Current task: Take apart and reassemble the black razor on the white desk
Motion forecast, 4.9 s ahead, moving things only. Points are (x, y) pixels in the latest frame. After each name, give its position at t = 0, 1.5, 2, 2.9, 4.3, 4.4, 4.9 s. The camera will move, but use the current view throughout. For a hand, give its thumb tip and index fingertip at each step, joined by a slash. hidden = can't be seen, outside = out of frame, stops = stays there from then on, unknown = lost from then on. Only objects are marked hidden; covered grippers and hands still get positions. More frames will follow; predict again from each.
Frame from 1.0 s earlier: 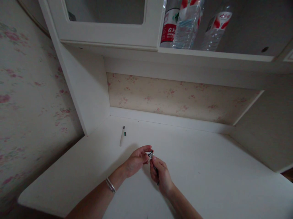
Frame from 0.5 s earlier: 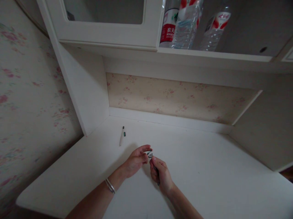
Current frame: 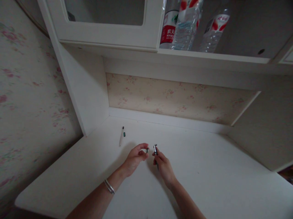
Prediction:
black and silver razor handle: (156, 156) (152, 149) (153, 149) (153, 150) (154, 147) stops
green-striped razor cartridge: (147, 150) (148, 154) (152, 157) (150, 153) (146, 146) stops
left hand: (150, 155)/(148, 146) (149, 158)/(148, 150) (151, 160)/(154, 153) (148, 154)/(150, 152) (142, 148)/(143, 146) stops
right hand: (154, 154)/(153, 150) (151, 152)/(148, 156) (154, 154)/(153, 158) (156, 154)/(155, 153) (121, 145)/(120, 140) (121, 145)/(120, 142) (124, 142)/(122, 139)

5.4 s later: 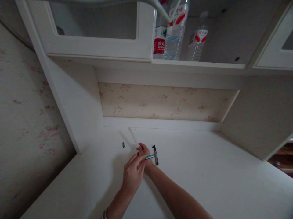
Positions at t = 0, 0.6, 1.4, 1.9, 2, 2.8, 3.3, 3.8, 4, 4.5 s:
white toothbrush with dark bristles: (137, 151) (165, 159) (157, 168) (159, 173) (159, 173) (159, 174) (157, 178) (160, 175) stops

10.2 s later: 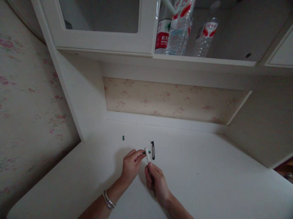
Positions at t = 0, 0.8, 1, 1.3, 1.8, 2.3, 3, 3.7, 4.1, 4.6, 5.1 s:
white toothbrush with dark bristles: (150, 168) (151, 167) (151, 168) (151, 168) (151, 168) (150, 168) (151, 167) (152, 167) (151, 168) (163, 163) (203, 158)
right hand: (150, 162)/(146, 172) (151, 162)/(147, 172) (151, 161)/(147, 172) (151, 162)/(146, 172) (151, 161)/(146, 171) (150, 161)/(144, 173) (150, 161)/(147, 171) (151, 161)/(148, 170) (151, 161)/(148, 171) (162, 157)/(158, 158) (202, 158)/(199, 159)

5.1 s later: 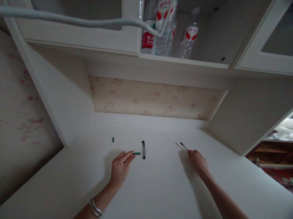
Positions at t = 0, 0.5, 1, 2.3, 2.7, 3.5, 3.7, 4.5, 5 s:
green-striped razor cartridge: (136, 153) (137, 154) (137, 155) (172, 148) (200, 152) (200, 155) stops
left hand: (134, 155)/(135, 152) (135, 155)/(135, 152) (135, 157)/(136, 153) (141, 161)/(140, 153) (142, 163)/(141, 155) (144, 164)/(143, 157) (144, 164)/(144, 157) (143, 164)/(144, 159) (115, 145)/(117, 140)
right hand: (189, 153)/(187, 155) (190, 150)/(190, 153) (145, 160)/(143, 151) (175, 149)/(174, 149) (202, 153)/(201, 154) (203, 156)/(201, 157) (203, 156)/(202, 157) (203, 156)/(201, 156) (186, 150)/(184, 151)

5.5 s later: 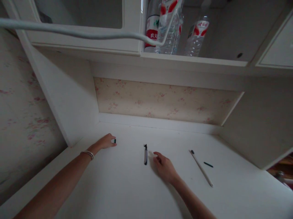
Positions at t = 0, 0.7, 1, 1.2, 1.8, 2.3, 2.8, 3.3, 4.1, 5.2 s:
black and silver razor handle: (146, 155) (148, 151) (148, 161) (150, 166) (150, 170) (147, 175) (153, 169) (150, 170) (141, 183) (142, 181)
dark green razor cartridge: (115, 141) (125, 142) (129, 149) (131, 154) (133, 160) (138, 168) (142, 164) (140, 166) (134, 165) (135, 170)
left hand: (116, 144)/(116, 140) (124, 145)/(127, 143) (127, 149)/(133, 149) (129, 155)/(136, 154) (131, 161)/(138, 160) (137, 166)/(141, 171) (144, 176)/(143, 158) (143, 173)/(143, 160) (131, 170)/(140, 162) (134, 177)/(143, 166)
right hand: (155, 157)/(153, 153) (149, 153)/(149, 153) (146, 157)/(148, 154) (146, 162)/(148, 162) (140, 168)/(143, 163) (140, 171)/(138, 167) (143, 167)/(142, 168) (141, 168)/(141, 172) (144, 172)/(140, 184) (141, 174)/(142, 187)

